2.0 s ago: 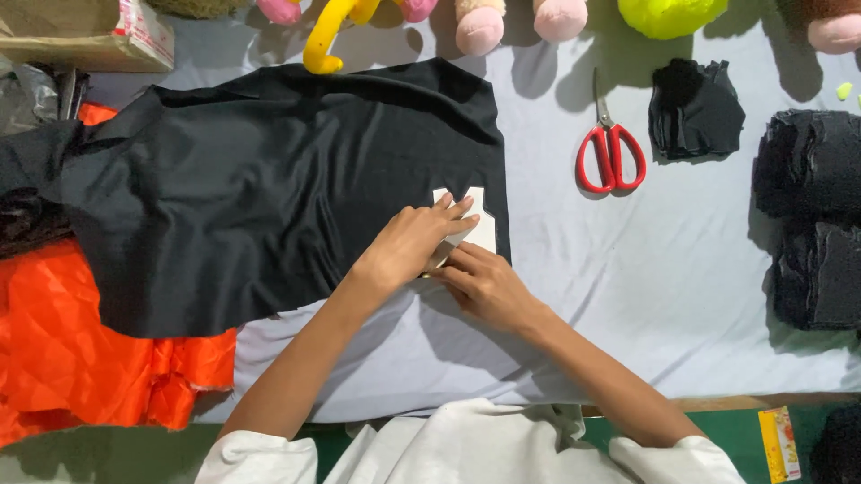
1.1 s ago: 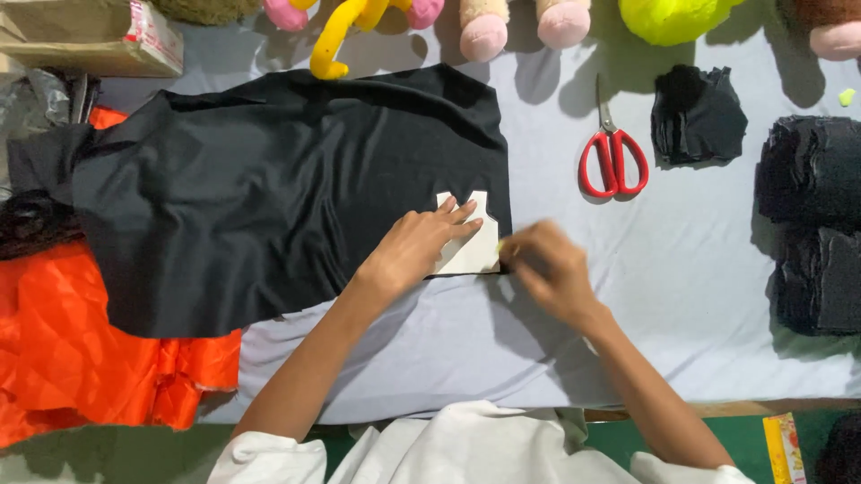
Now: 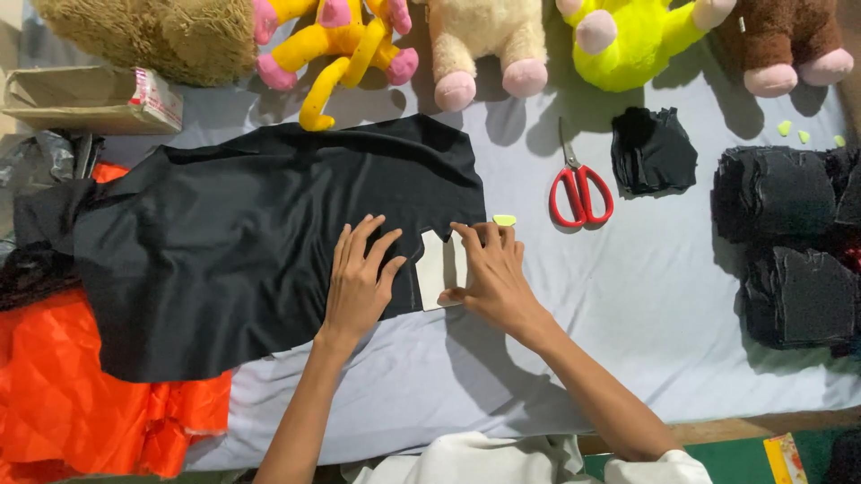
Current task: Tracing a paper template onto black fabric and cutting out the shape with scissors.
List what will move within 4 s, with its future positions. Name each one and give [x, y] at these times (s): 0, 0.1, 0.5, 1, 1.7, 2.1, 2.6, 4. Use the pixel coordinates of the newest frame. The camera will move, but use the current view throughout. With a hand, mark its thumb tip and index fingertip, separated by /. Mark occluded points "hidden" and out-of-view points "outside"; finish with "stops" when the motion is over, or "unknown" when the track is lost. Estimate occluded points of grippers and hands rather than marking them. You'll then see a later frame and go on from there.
white paper template: [441, 269] [443, 269] [448, 272] [489, 175] [504, 134] stops
left hand: [404, 256]/[400, 233] [406, 256]/[399, 231] [409, 259]/[400, 234] [407, 259]/[401, 235] [405, 262]/[403, 236] [391, 281]/[398, 289] [420, 316]/[436, 313] [439, 261]/[440, 270]
right hand: [443, 301]/[453, 228] [443, 302]/[449, 229] [444, 298]/[456, 220] [512, 148]/[527, 132] [494, 169]/[489, 148] [436, 277]/[438, 260] [432, 284]/[435, 286] [587, 173]/[581, 166]

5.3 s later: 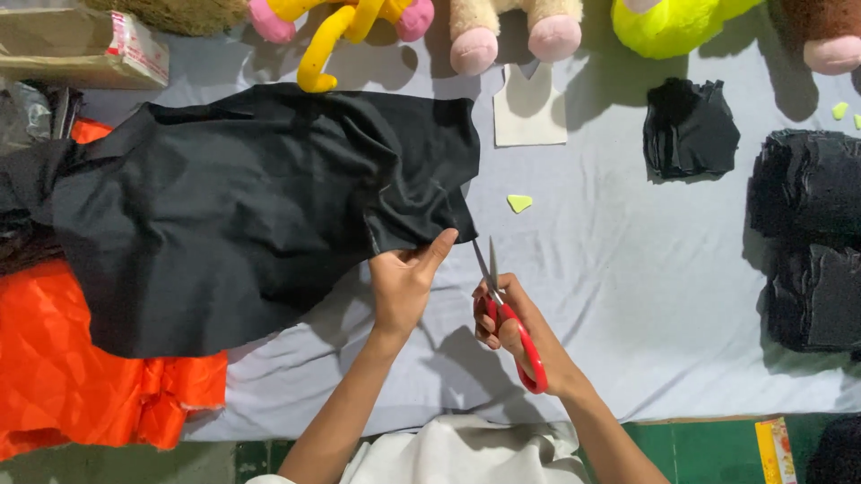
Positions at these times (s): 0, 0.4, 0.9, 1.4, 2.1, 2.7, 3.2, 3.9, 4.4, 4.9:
red-handled scissors: [503, 313] [509, 307] [511, 339] [492, 316] [490, 302] stops
left hand: [448, 246]/[432, 221] [422, 246]/[418, 300] [423, 236]/[389, 287] [446, 238]/[444, 216] [451, 254]/[441, 226] [450, 258]/[439, 227] [452, 255]/[437, 217] [454, 253]/[437, 211] [459, 258]/[437, 218] [461, 256]/[437, 212]
right hand: [509, 324]/[474, 296] [509, 305]/[482, 298] [499, 338]/[490, 350] [474, 317]/[470, 309] [482, 306]/[458, 285] [478, 308]/[460, 289] [476, 308]/[462, 290] [475, 315]/[464, 293] [482, 303]/[466, 289] [483, 305]/[469, 290]

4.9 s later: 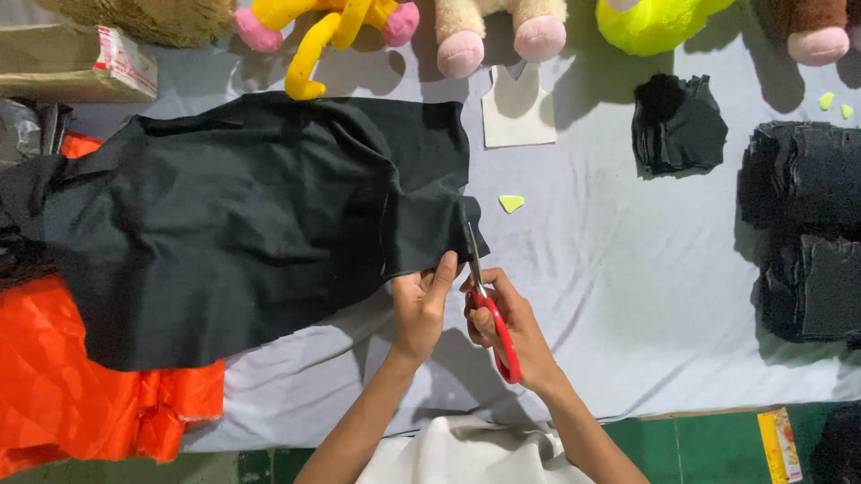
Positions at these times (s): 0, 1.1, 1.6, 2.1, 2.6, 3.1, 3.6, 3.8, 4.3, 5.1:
red-handled scissors: [486, 304] [486, 287] [484, 280] [484, 288] stops
left hand: [454, 259]/[428, 215] [453, 227]/[456, 237] [455, 234]/[459, 229] [458, 236]/[466, 246] [457, 242]/[463, 250] [454, 245]/[461, 251] [452, 242]/[459, 261] [440, 234]/[429, 210] [449, 241]/[422, 204] [476, 243]/[462, 208]
right hand: [476, 307]/[463, 292] [474, 286]/[462, 276] [476, 276]/[459, 269] [473, 290]/[460, 279] [474, 291]/[460, 280] [475, 290]/[459, 280] [471, 297]/[461, 286] [471, 295]/[463, 284] stops

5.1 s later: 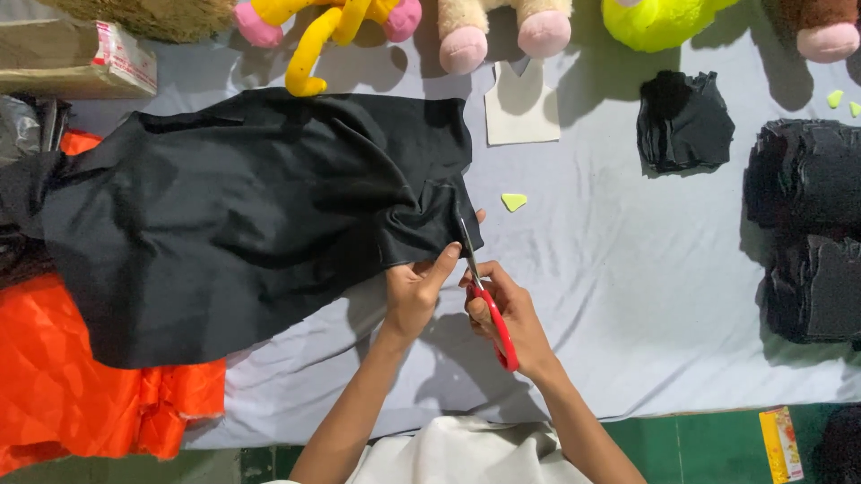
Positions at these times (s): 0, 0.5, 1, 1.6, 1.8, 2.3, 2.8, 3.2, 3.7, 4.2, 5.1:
left hand: [479, 244]/[465, 209] [479, 247]/[467, 208] [480, 256]/[465, 215] [481, 254]/[471, 214] [479, 252]/[471, 214] [489, 258]/[489, 227] [482, 257]/[482, 227] [435, 225]/[447, 235] [436, 246]/[428, 237] [440, 243]/[433, 217] [432, 255]/[409, 227]

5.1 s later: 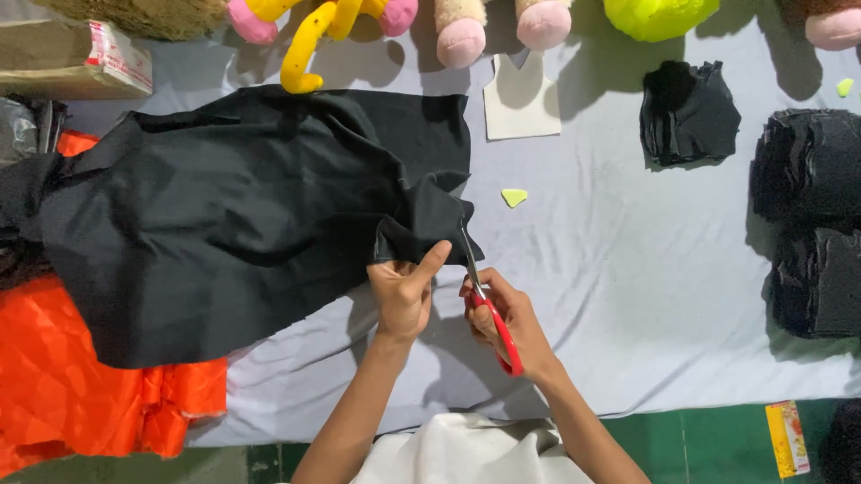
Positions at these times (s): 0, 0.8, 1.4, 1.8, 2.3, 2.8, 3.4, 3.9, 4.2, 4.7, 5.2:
left hand: [432, 252]/[408, 224] [453, 252]/[419, 211] [456, 252]/[429, 214] [457, 258]/[428, 221] [460, 263]/[426, 221] [461, 263]/[427, 221] [461, 260]/[440, 229] [464, 260]/[439, 221] [465, 264]/[444, 230] [466, 265]/[450, 229] [480, 256]/[465, 214]
right hand: [473, 305]/[458, 295] [473, 301]/[457, 290] [471, 300]/[459, 291] [468, 303]/[459, 292] [471, 296]/[455, 290] [471, 301]/[459, 292] [476, 299]/[459, 292] [475, 299]/[460, 294] [480, 294]/[461, 291] [479, 294]/[464, 294] [479, 287]/[464, 291]

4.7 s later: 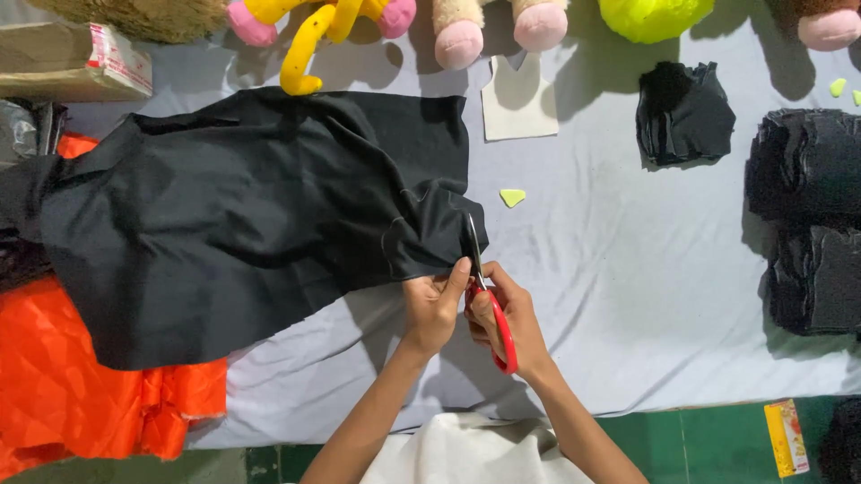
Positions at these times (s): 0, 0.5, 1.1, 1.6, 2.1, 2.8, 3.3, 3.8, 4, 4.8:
red-handled scissors: [487, 294] [486, 293] [495, 290] [506, 284] [501, 293] [494, 302] stops
left hand: [466, 264]/[449, 229] [479, 255]/[464, 214] [484, 251]/[480, 217] [384, 246]/[400, 232] [459, 245]/[441, 280] [443, 253]/[428, 265] [428, 244]/[426, 220] [439, 230]/[437, 198] [431, 235]/[428, 209] [430, 246]/[430, 227]
right hand: [479, 293]/[463, 293] [479, 286]/[464, 290] [480, 282]/[468, 285] [505, 276]/[480, 276] [488, 290]/[476, 287] [484, 305]/[471, 295] [489, 302]/[468, 298] [483, 304]/[463, 293] stops

